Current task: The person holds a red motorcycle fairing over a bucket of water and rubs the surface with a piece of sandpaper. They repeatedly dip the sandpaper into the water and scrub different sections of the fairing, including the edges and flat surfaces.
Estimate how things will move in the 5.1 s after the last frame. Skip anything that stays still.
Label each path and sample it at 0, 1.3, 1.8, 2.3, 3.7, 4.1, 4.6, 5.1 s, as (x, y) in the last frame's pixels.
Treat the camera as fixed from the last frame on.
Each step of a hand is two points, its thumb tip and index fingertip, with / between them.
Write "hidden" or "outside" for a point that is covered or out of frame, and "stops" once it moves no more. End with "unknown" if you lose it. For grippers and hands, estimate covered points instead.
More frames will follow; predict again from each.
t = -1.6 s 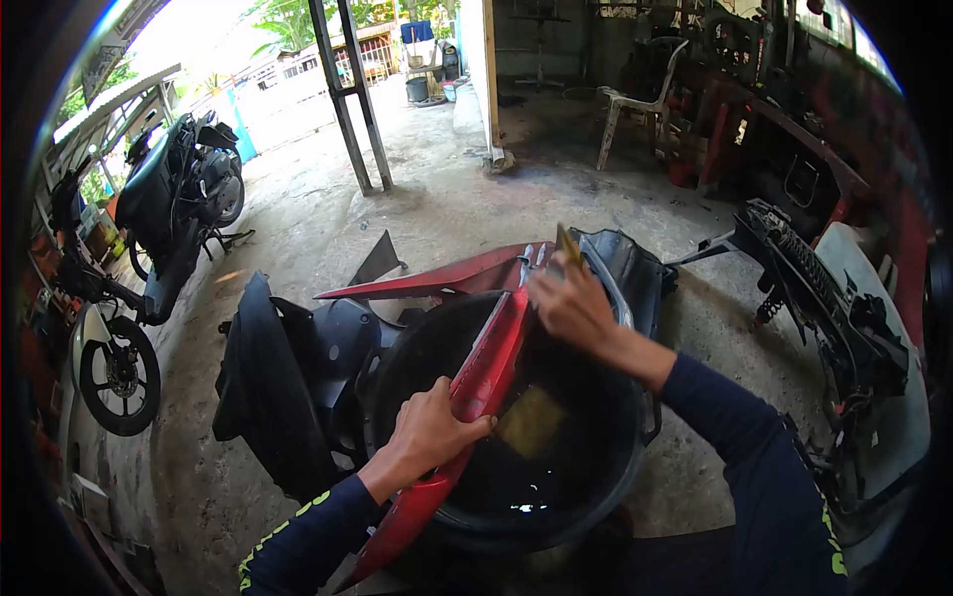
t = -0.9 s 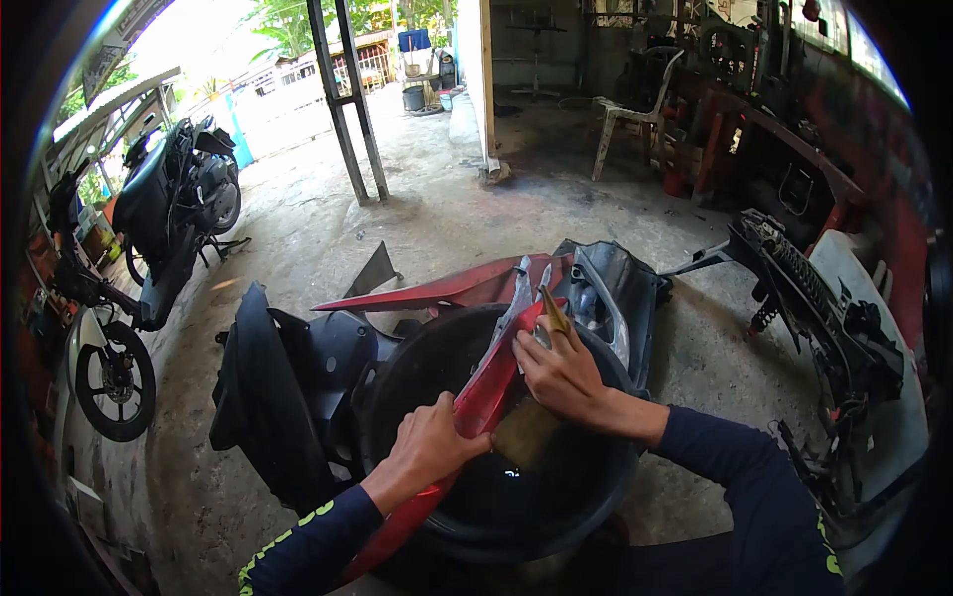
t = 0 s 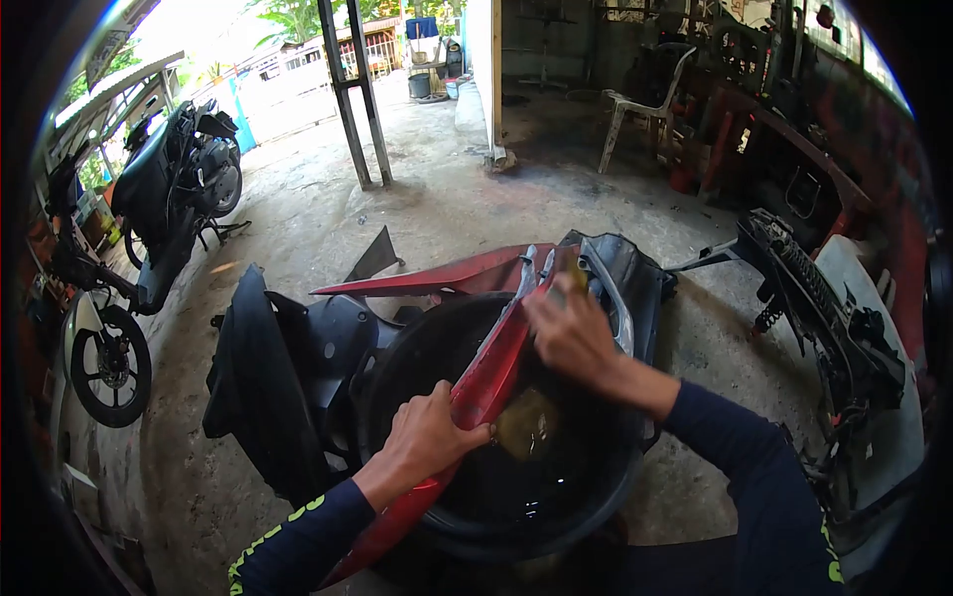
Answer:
folded piece of sandpaper: (567, 277) (552, 301) (568, 261) (572, 266) (556, 294) (569, 263) (563, 276) (551, 303)
right hand: (540, 324)/(532, 298) (524, 342)/(518, 320) (539, 304)/(535, 281) (541, 302)/(537, 284) (527, 331)/(524, 307) (535, 317)/(534, 294) (535, 317)/(530, 297) (524, 345)/(518, 321)

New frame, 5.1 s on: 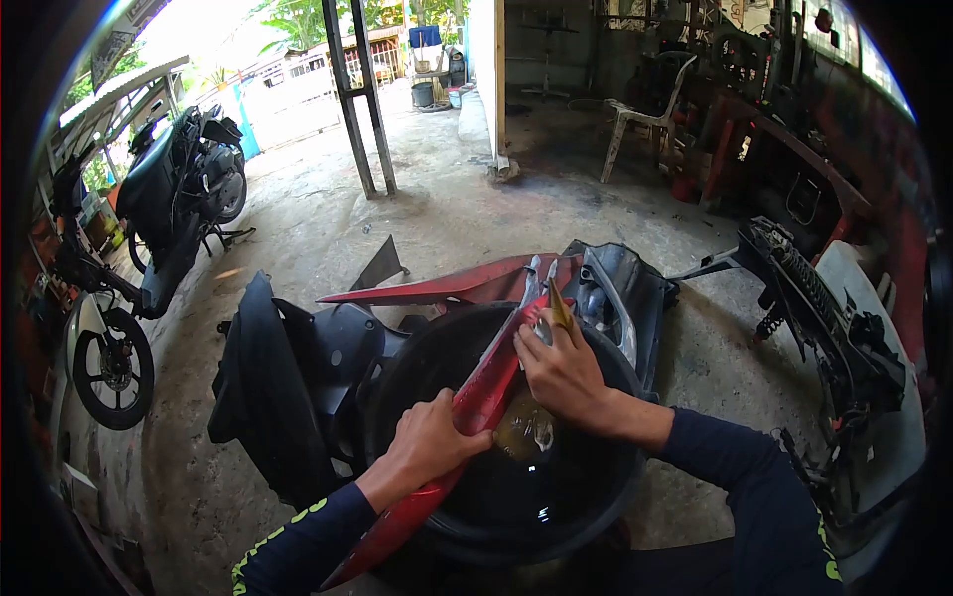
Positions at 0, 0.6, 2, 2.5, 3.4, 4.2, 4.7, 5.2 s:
red motorcycle fairing: (478, 401) (481, 403) (484, 404) (482, 401) (486, 404) (481, 402) (476, 400) (467, 421)
folded piece of sandpaper: (555, 313) (560, 310) (576, 285) (575, 311) (579, 272) (587, 268) (550, 308) (565, 289)
left hand: (492, 432)/(447, 409) (496, 434)/(452, 410) (498, 434)/(452, 414) (495, 435)/(448, 410) (499, 437)/(456, 413) (492, 435)/(451, 411) (488, 433)/(448, 408) (468, 455)/(452, 397)
right hand: (530, 354)/(523, 330) (533, 354)/(531, 329) (547, 323)/(542, 303) (544, 346)/(533, 324) (548, 315)/(543, 293) (558, 309)/(549, 290) (530, 359)/(511, 341) (541, 348)/(518, 327)

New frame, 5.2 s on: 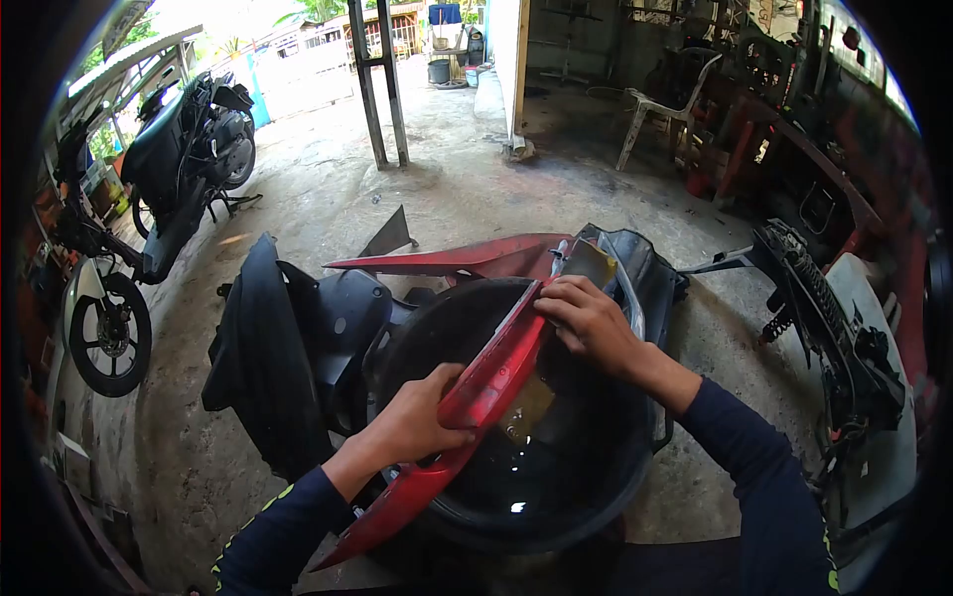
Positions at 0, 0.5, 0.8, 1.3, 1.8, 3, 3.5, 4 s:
folded piece of sandpaper: (588, 267) (565, 288) (567, 289) (586, 253) (570, 272) (574, 281) (547, 312) (562, 265)
left hand: (477, 435)/(463, 372) (491, 428)/(477, 373) (492, 431)/(478, 375) (488, 430)/(474, 376) (490, 428)/(475, 374) (494, 432)/(480, 377) (493, 430)/(480, 379) (491, 421)/(478, 375)
right hand: (559, 326)/(537, 303) (534, 353)/(519, 334) (539, 354)/(522, 336) (553, 308)/(540, 291) (537, 334)/(523, 317) (540, 342)/(527, 326) (519, 378)/(506, 363) (545, 331)/(529, 309)

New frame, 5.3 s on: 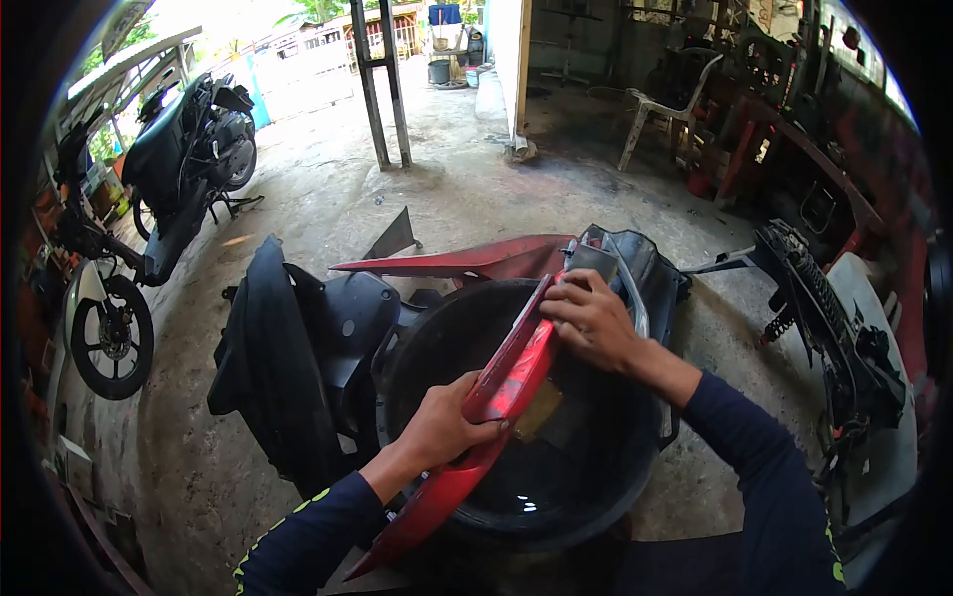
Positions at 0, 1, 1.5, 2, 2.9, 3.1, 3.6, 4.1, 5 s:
folded piece of sandpaper: (591, 265) (573, 308) (575, 307) (599, 260) (582, 298) (603, 261) (593, 286) (577, 314) (582, 293)
right hand: (560, 326)/(542, 304) (544, 369)/(529, 352) (547, 372)/(528, 353) (571, 322)/(554, 302) (550, 364)/(538, 343) (568, 323)/(558, 300) (556, 351)/(543, 329) (544, 379)/(532, 362) (559, 358)/(544, 341)

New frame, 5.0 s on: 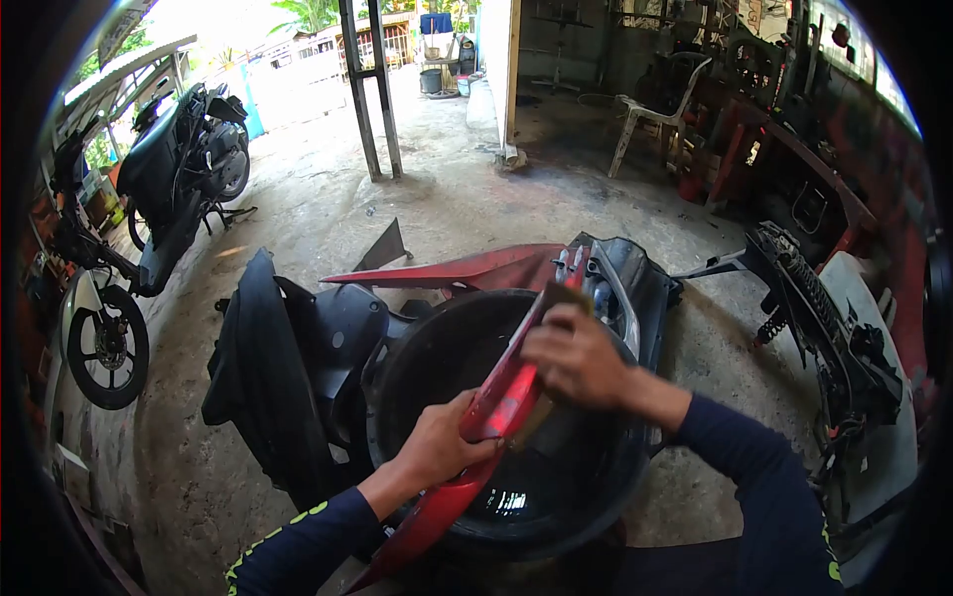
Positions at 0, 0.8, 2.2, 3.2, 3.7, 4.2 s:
folded piece of sandpaper: (566, 302) (561, 326) (579, 323) (609, 275) (616, 276) (600, 298)
right hand: (545, 367)/(528, 351) (533, 391)/(519, 377) (546, 382)/(535, 363) (569, 332)/(562, 312) (577, 324)/(570, 306) (565, 352)/(554, 335)

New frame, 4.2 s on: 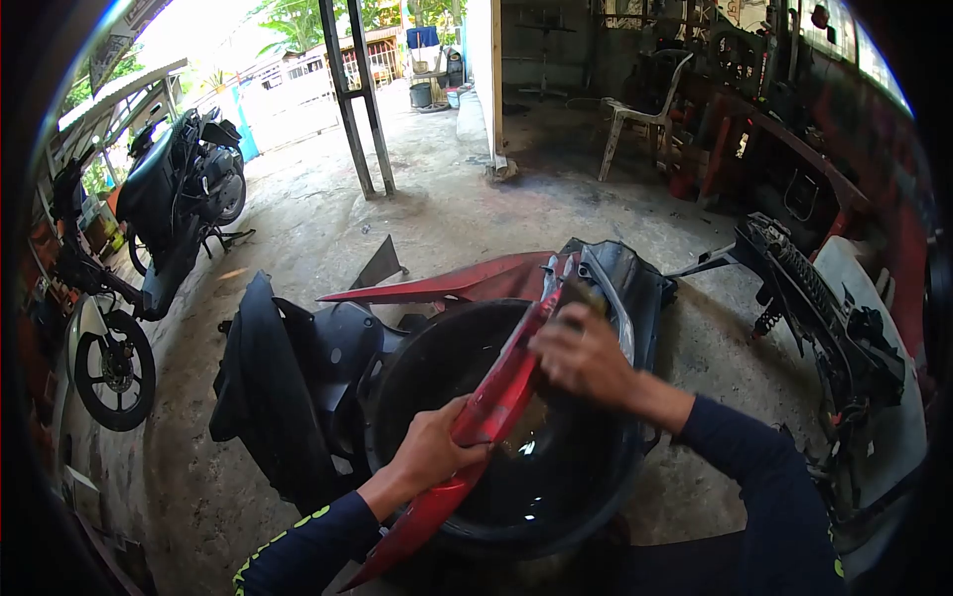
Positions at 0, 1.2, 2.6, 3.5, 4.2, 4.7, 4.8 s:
folded piece of sandpaper: (579, 302) (583, 271) (572, 321) (576, 306) (576, 309) (582, 292) (563, 321)
right hand: (549, 357)/(537, 340) (553, 328)/(545, 317) (545, 371)/(538, 344) (551, 355)/(547, 331) (551, 354)/(547, 331) (553, 334)/(550, 311) (543, 372)/(537, 346)

